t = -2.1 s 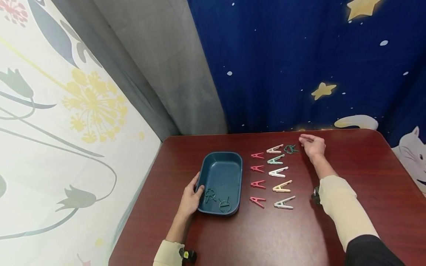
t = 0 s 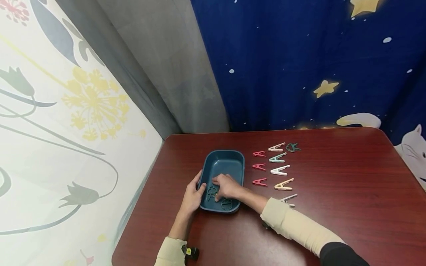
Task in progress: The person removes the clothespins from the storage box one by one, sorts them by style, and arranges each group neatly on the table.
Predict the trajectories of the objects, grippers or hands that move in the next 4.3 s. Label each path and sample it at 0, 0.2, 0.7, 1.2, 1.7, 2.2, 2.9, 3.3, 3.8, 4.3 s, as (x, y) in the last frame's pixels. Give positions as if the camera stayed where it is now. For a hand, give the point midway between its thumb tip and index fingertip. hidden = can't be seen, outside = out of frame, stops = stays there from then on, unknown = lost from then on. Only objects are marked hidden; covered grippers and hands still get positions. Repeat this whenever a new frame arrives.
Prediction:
dark green ring-shaped clip: (212, 192) (212, 192) (212, 191) (211, 188) (212, 192) (211, 190) (215, 185) (228, 174) (255, 161) (290, 156)
right hand: (209, 190) (209, 192) (209, 190) (211, 186) (210, 185) (211, 184) (214, 178) (230, 168) (258, 156) (294, 150)

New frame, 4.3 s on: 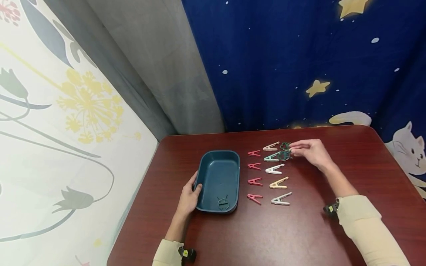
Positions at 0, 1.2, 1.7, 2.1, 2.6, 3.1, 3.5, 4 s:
dark green ring-shaped clip: (284, 155) (293, 166) stops
right hand: (288, 149) (294, 157) (294, 157) (293, 158) (296, 153) (297, 132) (268, 120) (222, 145)

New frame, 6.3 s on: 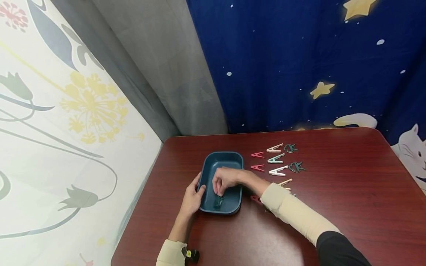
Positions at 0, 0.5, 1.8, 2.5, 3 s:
dark green ring-shaped clip: (218, 202) (220, 192) (283, 176) (306, 190) (305, 189)
right hand: (214, 196) (219, 186) (284, 170) (308, 184) (306, 183)

